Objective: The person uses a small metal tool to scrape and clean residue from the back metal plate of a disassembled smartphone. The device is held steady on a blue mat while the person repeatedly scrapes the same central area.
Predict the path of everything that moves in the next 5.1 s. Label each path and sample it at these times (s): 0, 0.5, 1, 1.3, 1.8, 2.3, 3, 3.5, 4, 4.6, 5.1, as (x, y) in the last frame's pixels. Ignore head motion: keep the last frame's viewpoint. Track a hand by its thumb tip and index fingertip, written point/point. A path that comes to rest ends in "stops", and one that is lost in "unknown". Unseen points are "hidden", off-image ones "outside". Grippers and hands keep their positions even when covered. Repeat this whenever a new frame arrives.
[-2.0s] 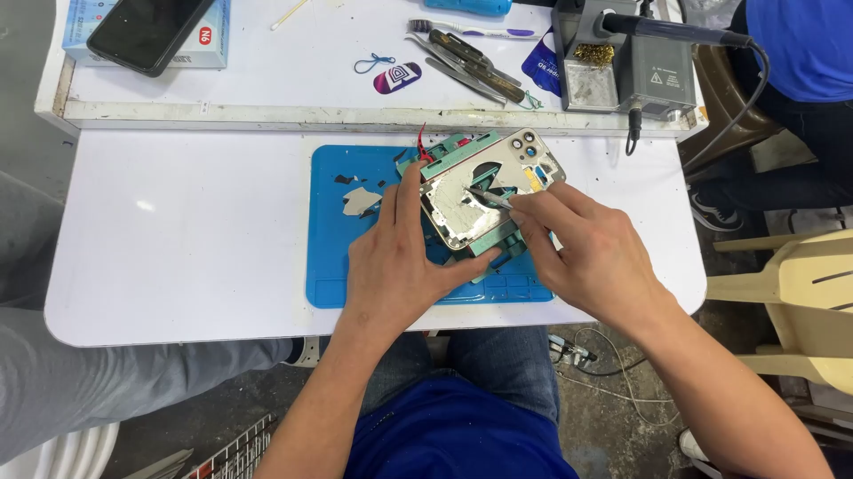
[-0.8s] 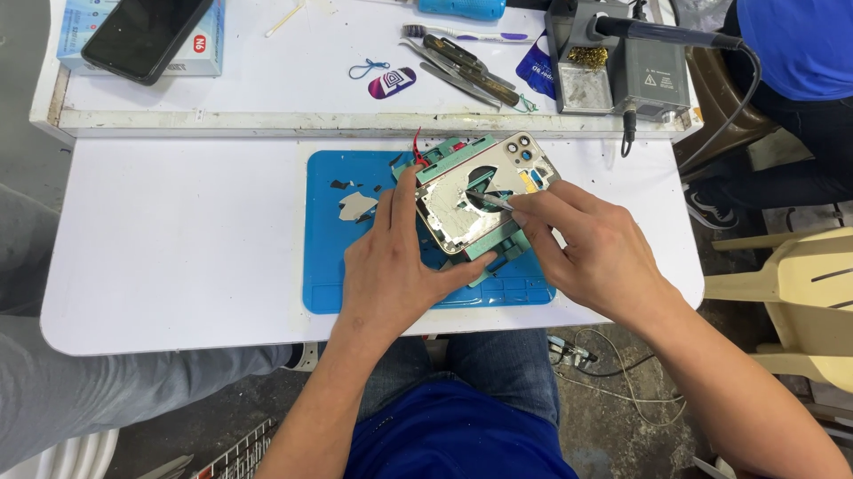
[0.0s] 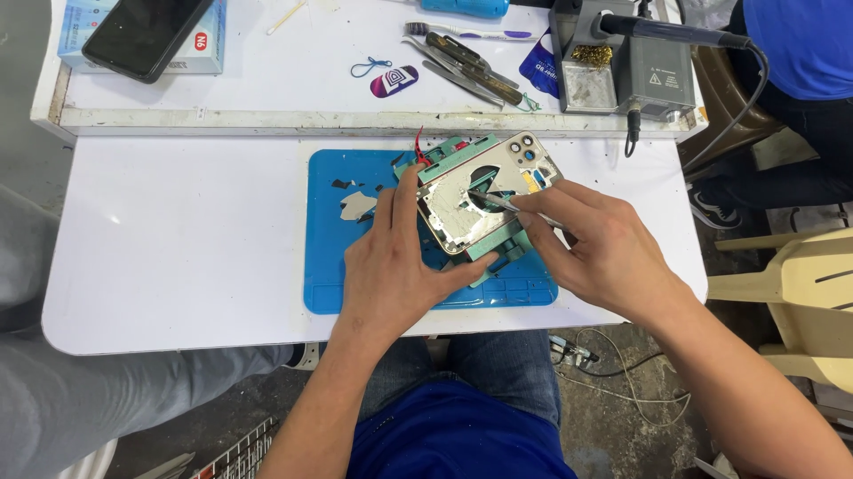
right hand: (526, 219)/(519, 209) (525, 220)/(516, 212) (533, 222)/(512, 209) (532, 220)/(512, 209) (544, 218)/(514, 199) (526, 214)/(517, 199) (521, 223)/(509, 206) (522, 218)/(507, 207) (517, 226)/(504, 211) (534, 217)/(511, 201) (521, 220)/(507, 200)

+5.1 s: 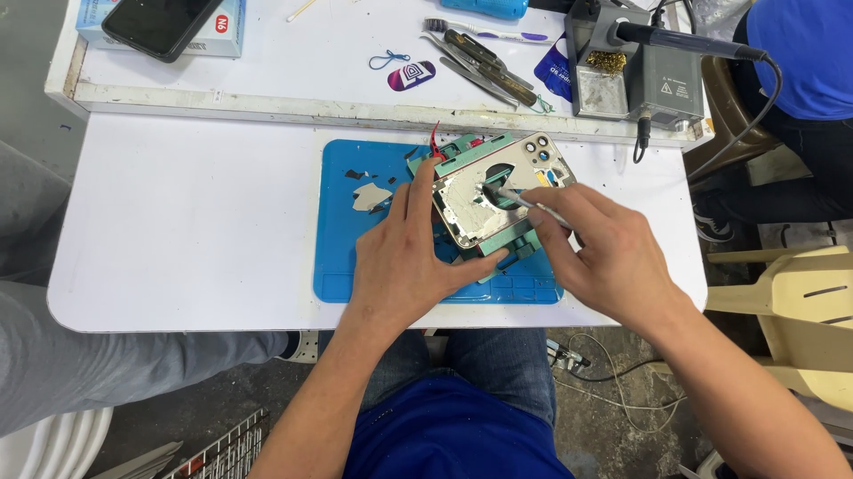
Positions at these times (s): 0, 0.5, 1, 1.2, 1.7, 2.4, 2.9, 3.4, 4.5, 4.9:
small metal scalpel: (528, 204) (520, 212) (517, 207) (516, 206) (522, 200) (531, 192) stops
right hand: (537, 217)/(524, 197) (532, 226)/(522, 212) (535, 221)/(525, 206) (538, 221)/(526, 206) (723, 205)/(716, 206) (525, 180)/(550, 196) (510, 169)/(547, 186) (508, 178)/(543, 192) stops

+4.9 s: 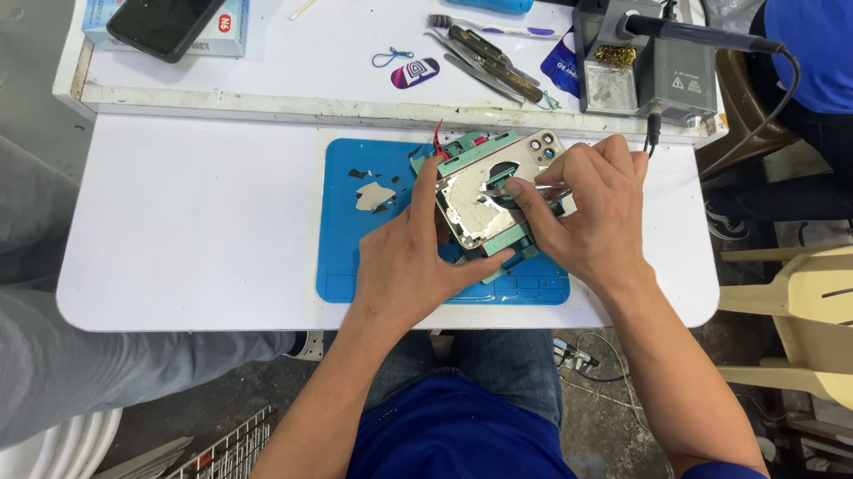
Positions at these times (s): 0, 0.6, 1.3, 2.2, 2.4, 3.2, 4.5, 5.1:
small metal scalpel: (536, 188) (538, 189) (538, 191) (568, 202) (533, 199) (530, 204) (526, 200) (519, 195)
right hand: (511, 180)/(548, 192) (514, 180)/(554, 195) (512, 184)/(553, 196) (557, 205)/(564, 197) (543, 208)/(530, 188) (542, 211)/(538, 206) (545, 216)/(533, 204) (548, 217)/(534, 202)

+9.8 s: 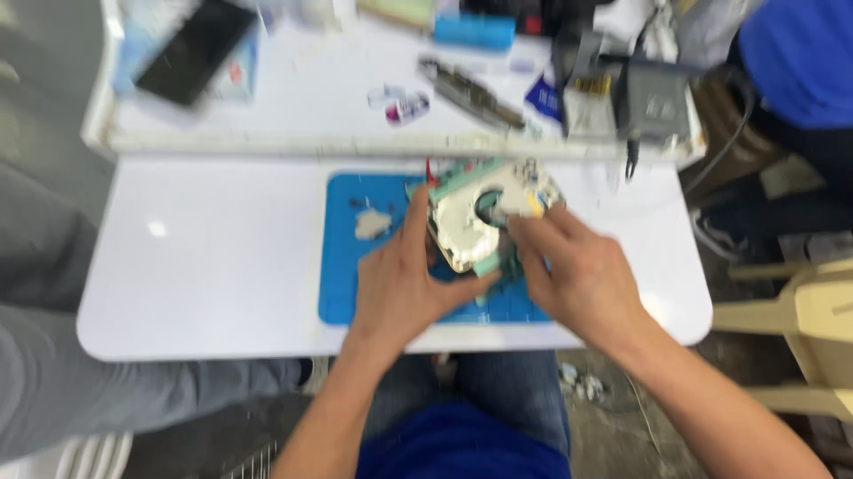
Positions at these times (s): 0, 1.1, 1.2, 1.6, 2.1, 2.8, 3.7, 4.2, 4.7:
right hand: (525, 243)/(511, 225) (558, 237)/(513, 216) (526, 235)/(514, 217) (522, 237)/(515, 225) (521, 234)/(517, 232) (539, 248)/(509, 219) (524, 227)/(519, 217) (518, 239)/(508, 224) (527, 229)/(518, 220)

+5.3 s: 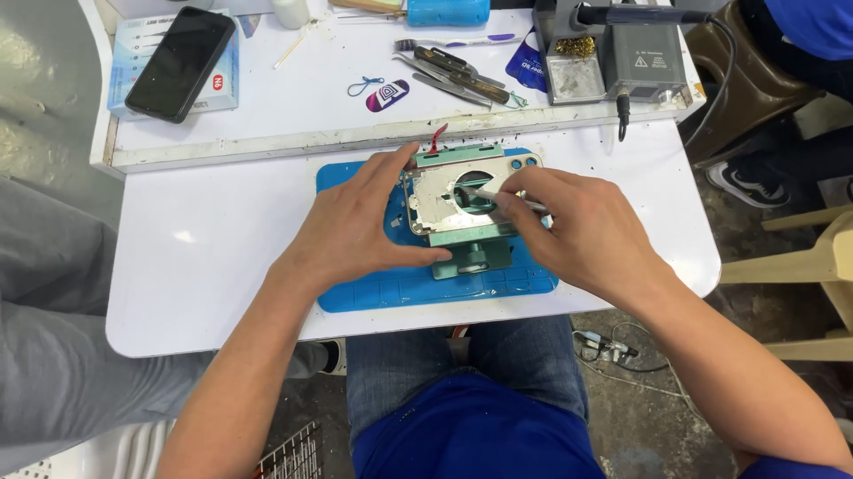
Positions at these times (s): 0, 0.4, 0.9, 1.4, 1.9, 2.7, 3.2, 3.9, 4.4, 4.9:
small metal scalpel: (504, 198) (486, 195) (529, 138) (548, 182) (483, 185) (483, 184) (479, 190) (485, 192) (480, 191) (488, 191)
left hand: (448, 258)/(418, 140) (446, 258)/(415, 150) (427, 255)/(425, 143) (439, 251)/(397, 170) (486, 258)/(397, 178) (487, 258)/(398, 177) (490, 252)/(391, 174) (510, 253)/(402, 170) (504, 250)/(408, 173) (509, 250)/(408, 176)
right hand: (503, 199)/(506, 204) (492, 199)/(497, 202) (546, 141)/(545, 149) (547, 192)/(555, 196) (494, 193)/(492, 187) (497, 194)/(498, 189) (492, 204)/(494, 197) (494, 205)/(498, 198) (502, 207)/(504, 204) (505, 206)/(505, 205)

